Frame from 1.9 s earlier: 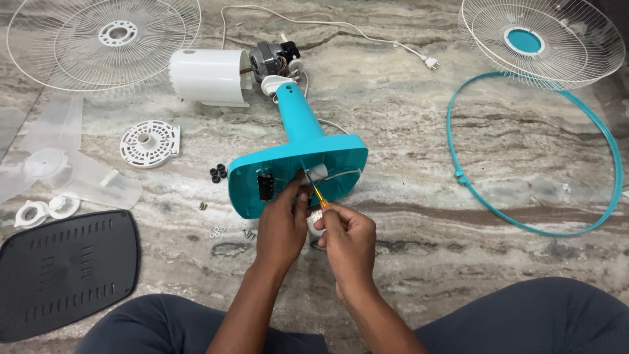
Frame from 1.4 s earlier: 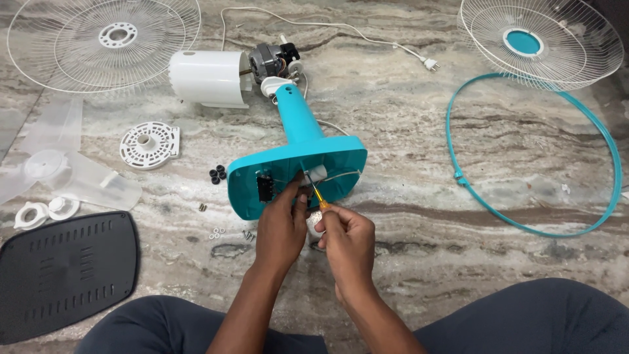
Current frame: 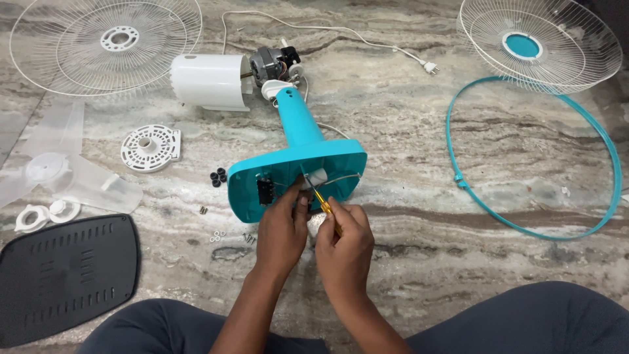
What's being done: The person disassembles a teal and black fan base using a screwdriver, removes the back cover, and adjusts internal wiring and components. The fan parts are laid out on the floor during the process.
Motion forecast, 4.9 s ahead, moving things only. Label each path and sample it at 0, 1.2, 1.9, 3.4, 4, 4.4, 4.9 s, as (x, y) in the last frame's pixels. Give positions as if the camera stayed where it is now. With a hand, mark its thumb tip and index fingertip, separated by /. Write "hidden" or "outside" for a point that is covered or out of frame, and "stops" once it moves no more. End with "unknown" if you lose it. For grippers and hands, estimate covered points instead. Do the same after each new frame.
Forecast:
left hand: (305, 196)/(304, 175) (316, 197)/(324, 203) (317, 199)/(317, 200) stops
right hand: (328, 216)/(330, 200) (329, 216)/(318, 214) (315, 221)/(324, 209) (323, 217)/(316, 212) (315, 220)/(323, 210) (321, 221)/(317, 212) (315, 221)/(321, 211)

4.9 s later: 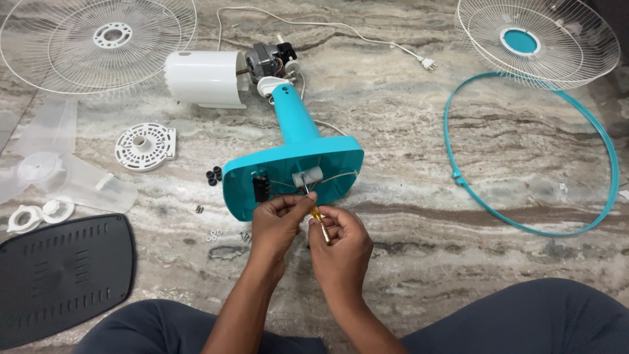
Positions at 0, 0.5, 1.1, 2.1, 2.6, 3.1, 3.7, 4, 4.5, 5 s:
yellow-handled screwdriver: (316, 211) (314, 211) (314, 215) (318, 210) (321, 207) (323, 210) (347, 203) (349, 208) (410, 167) (389, 186)
left hand: (313, 196)/(312, 203) (309, 196)/(315, 201) (310, 197)/(314, 202) (299, 183)/(311, 193) (301, 180)/(311, 191) (302, 184)/(310, 190) (318, 202)/(318, 199) (332, 220)/(331, 212) (378, 213)/(373, 203) (376, 206)/(373, 195)
right hand: (313, 221)/(319, 210) (316, 222)/(314, 214) (308, 223)/(318, 211) (320, 223)/(322, 209) (324, 222)/(326, 209) (326, 223)/(326, 211) (330, 205)/(326, 207) (334, 214)/(335, 218) (398, 184)/(395, 179) (383, 201)/(386, 196)

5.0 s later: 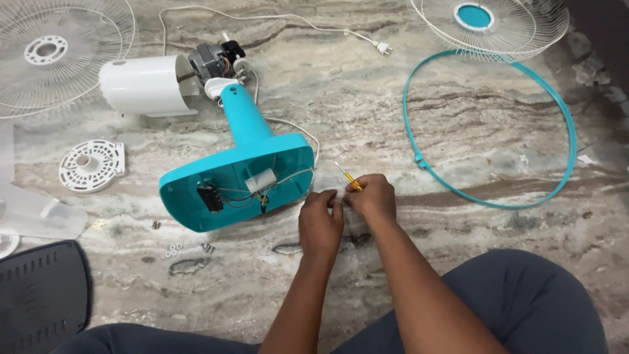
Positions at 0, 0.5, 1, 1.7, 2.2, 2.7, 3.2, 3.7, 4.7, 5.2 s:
yellow-handled screwdriver: (352, 180) (358, 178) (357, 180) (362, 178) (347, 163) (268, 204) (256, 200) (248, 214) (252, 216) (247, 220)
teal fan base with stand: (240, 163) (240, 163) (240, 163) (240, 163) (240, 163) (247, 166) (256, 159) (259, 158) stops
left hand: (337, 202)/(334, 191) (338, 197)/(338, 191) (342, 197)/(342, 193) (341, 196)/(338, 192) (241, 202)/(237, 198) (206, 205)/(187, 194) (218, 196)/(216, 193) (221, 194)/(222, 199) (223, 199)/(224, 192) (223, 199)/(224, 196)
right hand: (347, 195)/(350, 190) (350, 194)/(354, 187) (348, 196)/(352, 192) (353, 196)/(356, 190) (328, 159)/(327, 159) (260, 206)/(265, 203) (256, 214)/(255, 211) (253, 226)/(256, 220) (256, 227)/(258, 218) (246, 232)/(252, 223)

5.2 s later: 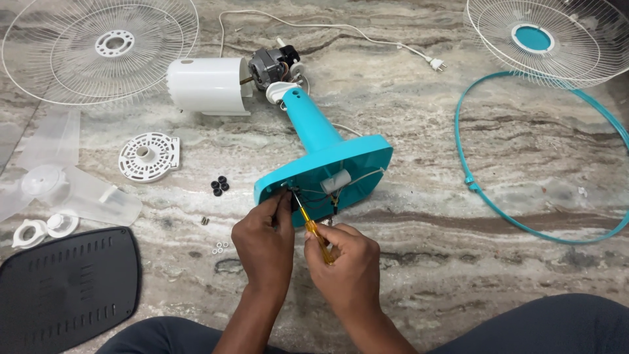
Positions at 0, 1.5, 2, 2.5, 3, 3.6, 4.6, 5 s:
right hand: (310, 235)/(313, 227) (310, 228)/(314, 232) (312, 227)/(320, 208) (315, 223)/(318, 210) (314, 231)/(309, 223) (320, 224)/(318, 210) (312, 232)/(309, 217) (314, 232)/(310, 217)

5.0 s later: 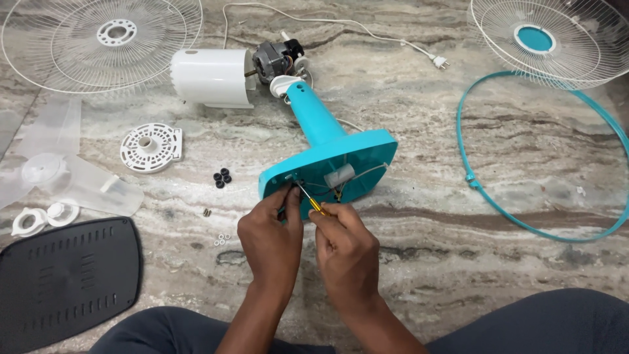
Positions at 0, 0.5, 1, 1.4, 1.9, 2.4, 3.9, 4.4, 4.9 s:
yellow-handled screwdriver: (316, 207) (316, 214) (312, 218) (312, 221) (311, 219) (314, 215) (322, 213) stops
left hand: (294, 191)/(292, 189) (305, 197)/(309, 201) (303, 196)/(312, 198) (300, 197)/(308, 199) (280, 192)/(257, 197) (264, 199)/(271, 188) (293, 186)/(288, 180) (287, 190)/(286, 176) (272, 205)/(287, 179)
right hand: (319, 225)/(315, 209) (315, 224)/(320, 200) (320, 234)/(310, 234) (311, 236)/(316, 228) (312, 235)/(317, 227) (314, 234)/(325, 229) (323, 220)/(319, 214) (318, 222)/(319, 208) (320, 224)/(327, 208)

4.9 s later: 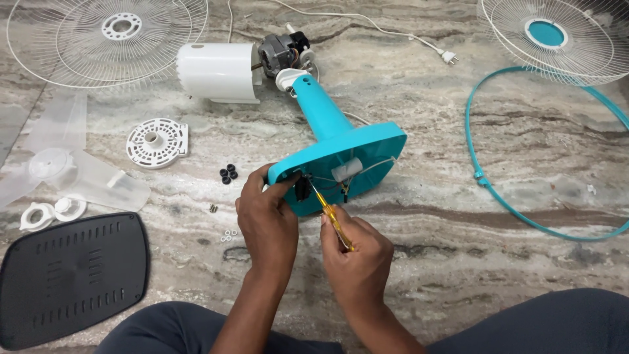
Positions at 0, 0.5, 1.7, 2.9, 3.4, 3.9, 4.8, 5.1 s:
left hand: (278, 200)/(293, 175) (280, 201)/(294, 178) (285, 203)/(297, 180) (301, 188)/(298, 180) stops

